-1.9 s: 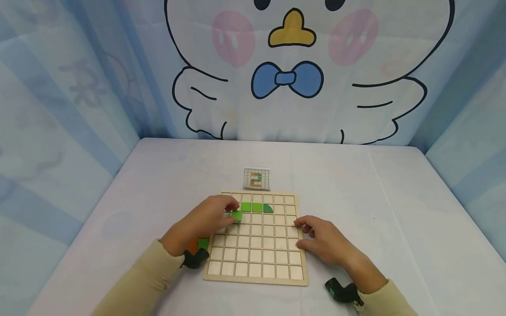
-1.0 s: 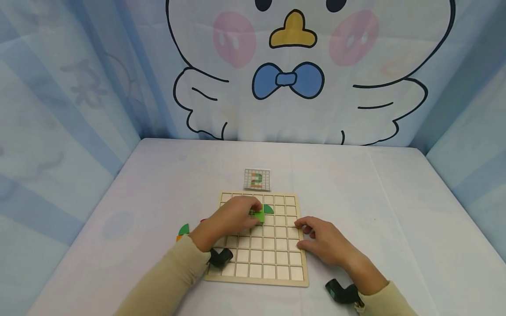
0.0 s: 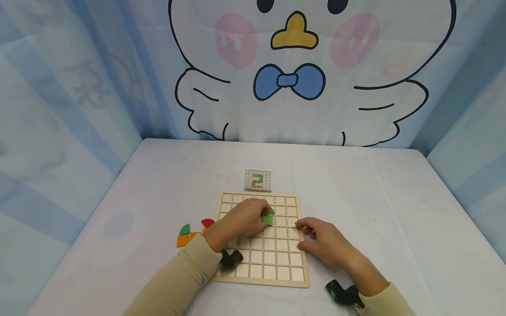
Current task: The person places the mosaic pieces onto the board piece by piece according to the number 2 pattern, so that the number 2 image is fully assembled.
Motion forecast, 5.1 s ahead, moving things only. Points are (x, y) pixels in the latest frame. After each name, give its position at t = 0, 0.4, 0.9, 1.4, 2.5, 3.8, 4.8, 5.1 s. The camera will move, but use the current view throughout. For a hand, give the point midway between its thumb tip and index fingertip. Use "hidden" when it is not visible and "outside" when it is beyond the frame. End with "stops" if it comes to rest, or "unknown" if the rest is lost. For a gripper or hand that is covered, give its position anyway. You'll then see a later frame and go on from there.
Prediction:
left hand: (270, 216) (272, 217) (273, 218) (273, 218) (267, 210) (215, 212) (212, 218) (212, 216)

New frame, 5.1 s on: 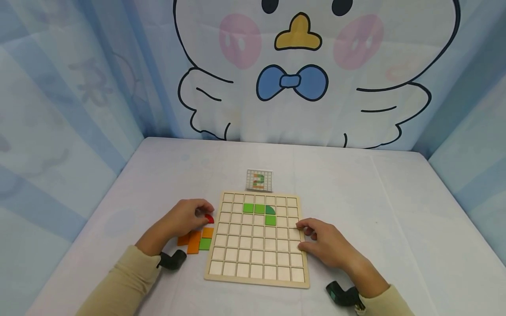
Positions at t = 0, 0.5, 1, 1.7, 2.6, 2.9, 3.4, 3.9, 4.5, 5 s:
red quarter-circle tile: (210, 219) (210, 215) (209, 216) (207, 217) (213, 214) (225, 217) (246, 221) (259, 226) (269, 228) (271, 230)
left hand: (213, 216) (218, 215) (215, 210) (211, 215) (217, 214) (229, 217) (249, 221) (261, 225) (271, 228) (273, 228)

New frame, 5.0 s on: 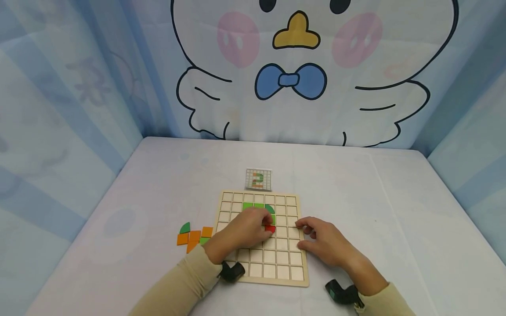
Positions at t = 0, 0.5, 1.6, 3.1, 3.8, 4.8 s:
left hand: (272, 227) (272, 227) (271, 228) (218, 212) (207, 224) (209, 225)

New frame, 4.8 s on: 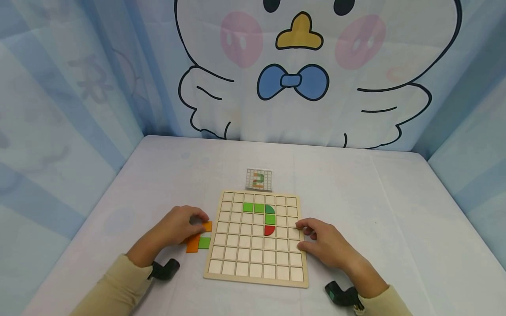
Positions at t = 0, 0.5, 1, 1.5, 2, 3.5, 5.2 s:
orange square tile: (207, 226) (207, 225) (208, 221) (208, 221) (209, 217) (235, 220) (253, 227)
left hand: (209, 224) (209, 222) (208, 220) (210, 220) (211, 217) (237, 219) (256, 224)

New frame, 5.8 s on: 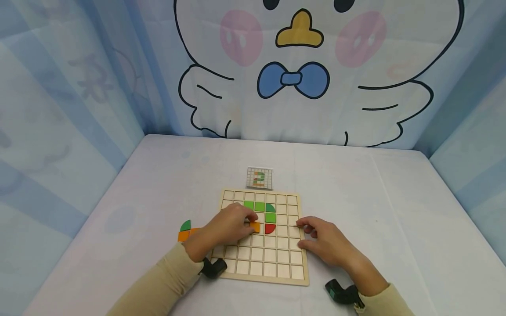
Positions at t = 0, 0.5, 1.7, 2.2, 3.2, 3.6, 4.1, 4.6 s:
left hand: (258, 225) (261, 224) (252, 220) (235, 212) (194, 213) (191, 220) stops

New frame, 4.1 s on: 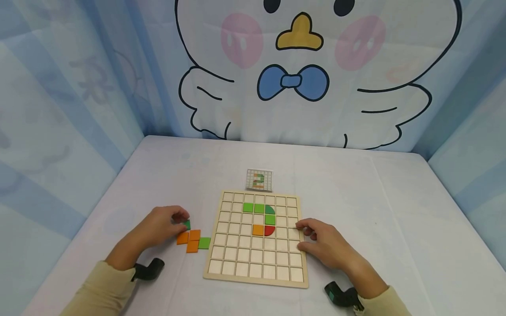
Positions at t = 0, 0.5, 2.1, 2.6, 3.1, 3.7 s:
dark green quarter-circle tile: (187, 225) (188, 222) (207, 217) (219, 219) (228, 220) (238, 223)
left hand: (191, 224) (193, 223) (212, 218) (224, 218) (234, 220) (243, 222)

